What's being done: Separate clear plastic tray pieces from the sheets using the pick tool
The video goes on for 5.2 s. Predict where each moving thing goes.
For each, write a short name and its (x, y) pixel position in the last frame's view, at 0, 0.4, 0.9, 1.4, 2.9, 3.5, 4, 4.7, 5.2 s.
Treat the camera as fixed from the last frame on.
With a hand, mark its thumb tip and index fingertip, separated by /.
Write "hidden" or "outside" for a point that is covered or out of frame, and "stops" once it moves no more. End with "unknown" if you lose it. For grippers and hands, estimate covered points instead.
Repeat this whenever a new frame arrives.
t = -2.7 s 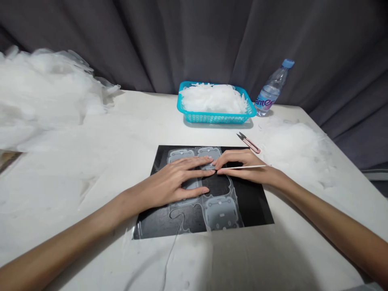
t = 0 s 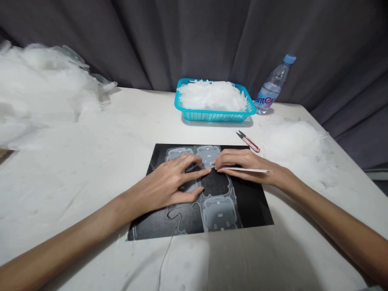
white pick tool: (245, 170) (247, 170) (249, 179) (241, 180) (258, 177) (230, 184) (236, 186) (223, 179) (237, 177)
clear plastic tray piece: (179, 155) (179, 155) (179, 155) (179, 155) (170, 165) (171, 167) (173, 170) (179, 170) (177, 172)
left hand: (201, 188)/(212, 172) (201, 187)/(212, 171) (199, 184)/(212, 173) (199, 184)/(213, 172) (200, 160)/(189, 158) (199, 169)/(201, 153) (208, 163)/(205, 160) (207, 154)/(204, 155) (208, 157)/(205, 157)
right hand: (222, 171)/(216, 175) (225, 171)/(219, 174) (222, 171)/(219, 176) (219, 174)/(211, 167) (223, 168)/(211, 167) (203, 170)/(207, 175) (210, 170)/(214, 172) (213, 170)/(217, 172) (215, 160)/(214, 167)

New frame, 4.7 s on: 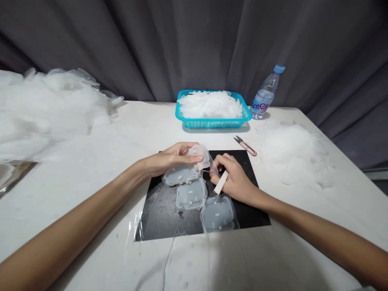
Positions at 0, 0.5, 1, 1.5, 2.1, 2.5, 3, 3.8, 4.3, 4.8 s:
white pick tool: (221, 182) (234, 180) (232, 188) (229, 185) (230, 181) (230, 182) (225, 178) (231, 173) (223, 180) (242, 178)
clear plastic tray piece: (181, 175) (179, 177) (174, 180) (176, 180) (180, 178) (180, 176) (185, 178) (181, 174) (180, 175) (188, 165)
left hand: (205, 160)/(203, 161) (206, 163)/(205, 162) (207, 172)/(205, 170) (208, 173)/(204, 173) (207, 173)/(202, 167) (212, 158)/(208, 158) (214, 172)/(207, 162) (206, 160)/(202, 154) (207, 159)/(204, 156) (193, 189)/(194, 173)
right hand: (213, 174)/(216, 176) (213, 165)/(212, 171) (212, 169)/(212, 176) (213, 169)/(214, 176) (210, 168)/(214, 169) (207, 173)/(210, 174) (210, 170)/(213, 174) (212, 164)/(216, 172) (213, 165)/(212, 154) (229, 158)/(216, 158)

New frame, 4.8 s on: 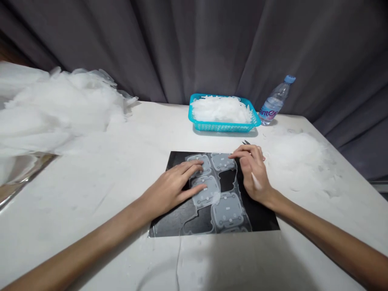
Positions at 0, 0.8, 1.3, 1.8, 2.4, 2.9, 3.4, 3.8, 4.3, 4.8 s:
white pick tool: (255, 179) (225, 175) (224, 180) (232, 177) (227, 186) (229, 192) (253, 147) (234, 179) (236, 173) (231, 188)
clear plastic tray sheet: (217, 193) (213, 196) (214, 195) (214, 195) (214, 195) (211, 197) (210, 194) (209, 198) stops
clear plastic tray piece: (199, 165) (199, 166) (201, 165) (201, 165) (201, 165) (197, 167) (213, 146) (196, 173) (199, 171) (198, 174)
left hand: (205, 188)/(204, 172) (204, 190)/(203, 169) (204, 190)/(202, 170) (204, 190)/(203, 169) (204, 189)/(202, 170) (203, 175)/(194, 181) (193, 170)/(181, 170) (197, 167)/(201, 169) (195, 166)/(201, 166) (197, 171)/(197, 168)
right hand: (243, 159)/(228, 160) (207, 181)/(206, 182) (205, 181)/(204, 182) (212, 179)/(210, 180) (207, 180)/(201, 175) (205, 182)/(200, 179) (225, 141)/(222, 144) (207, 186)/(197, 178) (215, 165)/(211, 165) (207, 185)/(204, 175)

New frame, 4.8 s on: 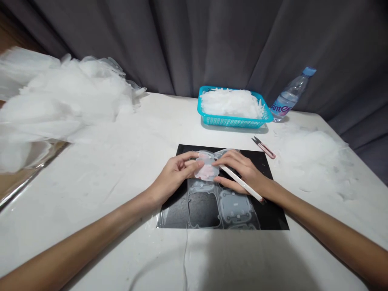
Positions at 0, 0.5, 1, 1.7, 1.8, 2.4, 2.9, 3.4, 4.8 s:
white pick tool: (241, 183) (226, 159) (234, 147) (238, 156) (239, 158) (245, 172) stops
pink thread snips: (264, 147) (264, 147) (264, 147) (264, 147) (264, 147) (264, 147) (261, 145) (241, 158) (233, 179)
clear plastic tray piece: (207, 167) (205, 175) (209, 177) (203, 165) (203, 165) (210, 176) (212, 181) (207, 184) (207, 189)
left hand: (206, 163)/(206, 161) (205, 166)/(206, 175) (207, 179)/(202, 191) (211, 168)/(206, 158) (211, 170)/(205, 156) (213, 182)/(213, 179) (215, 176)/(213, 175) (213, 178)/(205, 181) (215, 187)/(211, 194)
right hand: (216, 178)/(213, 168) (196, 157)/(204, 163) (214, 139)/(215, 144) (233, 161)/(228, 156) (220, 175)/(219, 168) (228, 172)/(226, 171) (261, 147)/(265, 150) (244, 155)/(239, 164) (236, 182)/(219, 176)

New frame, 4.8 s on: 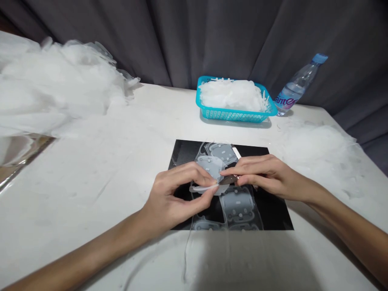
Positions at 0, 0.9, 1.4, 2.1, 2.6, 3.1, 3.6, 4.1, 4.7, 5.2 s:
white pick tool: (239, 157) (239, 157) (239, 157) (239, 157) (239, 157) (239, 157) (239, 157) (239, 157) (260, 164) (266, 155)
pink thread snips: (235, 179) (234, 179) (237, 172) (241, 171) (262, 134) (255, 132) (254, 128) (257, 132) stops
clear plastic tray sheet: (222, 196) (222, 196) (222, 196) (222, 196) (222, 196) (222, 196) (222, 196) (222, 196) (220, 184) (218, 186)
clear plastic tray piece: (207, 189) (208, 188) (210, 188) (212, 186) (212, 181) (213, 183) (218, 132) hidden hidden hidden
left hand: (215, 187)/(211, 195) (215, 187)/(213, 195) (216, 186)/(213, 191) (217, 183)/(214, 186) (215, 182)/(212, 187) (215, 181)/(217, 178) (221, 120)/(213, 123) (221, 49)/(215, 55) (219, 169)/(223, 149) (196, 179)/(203, 166)
right hand: (238, 181)/(220, 175) (237, 182)/(220, 179) (238, 174)/(223, 168) (223, 176)/(222, 176) (254, 134)/(261, 138) (255, 133)/(250, 128) (254, 131)/(248, 128) (231, 158)/(229, 142) (247, 147)/(240, 145) (255, 142)/(243, 141)

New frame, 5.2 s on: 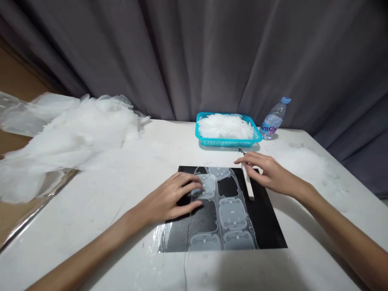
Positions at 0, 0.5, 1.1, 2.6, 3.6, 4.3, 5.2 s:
white pick tool: (247, 179) (226, 179) (243, 174) (232, 202) (238, 199) (236, 202) (232, 205)
left hand: (200, 201)/(206, 189) (203, 209)/(217, 199) (203, 214)/(214, 192) (202, 216)/(210, 195) (202, 212)/(209, 195) stops
right hand: (247, 166)/(237, 166) (226, 176)/(226, 171) (236, 167)/(242, 167) (215, 198)/(212, 198) (220, 195)/(219, 198) (217, 198)/(215, 198) (217, 197)/(216, 198)

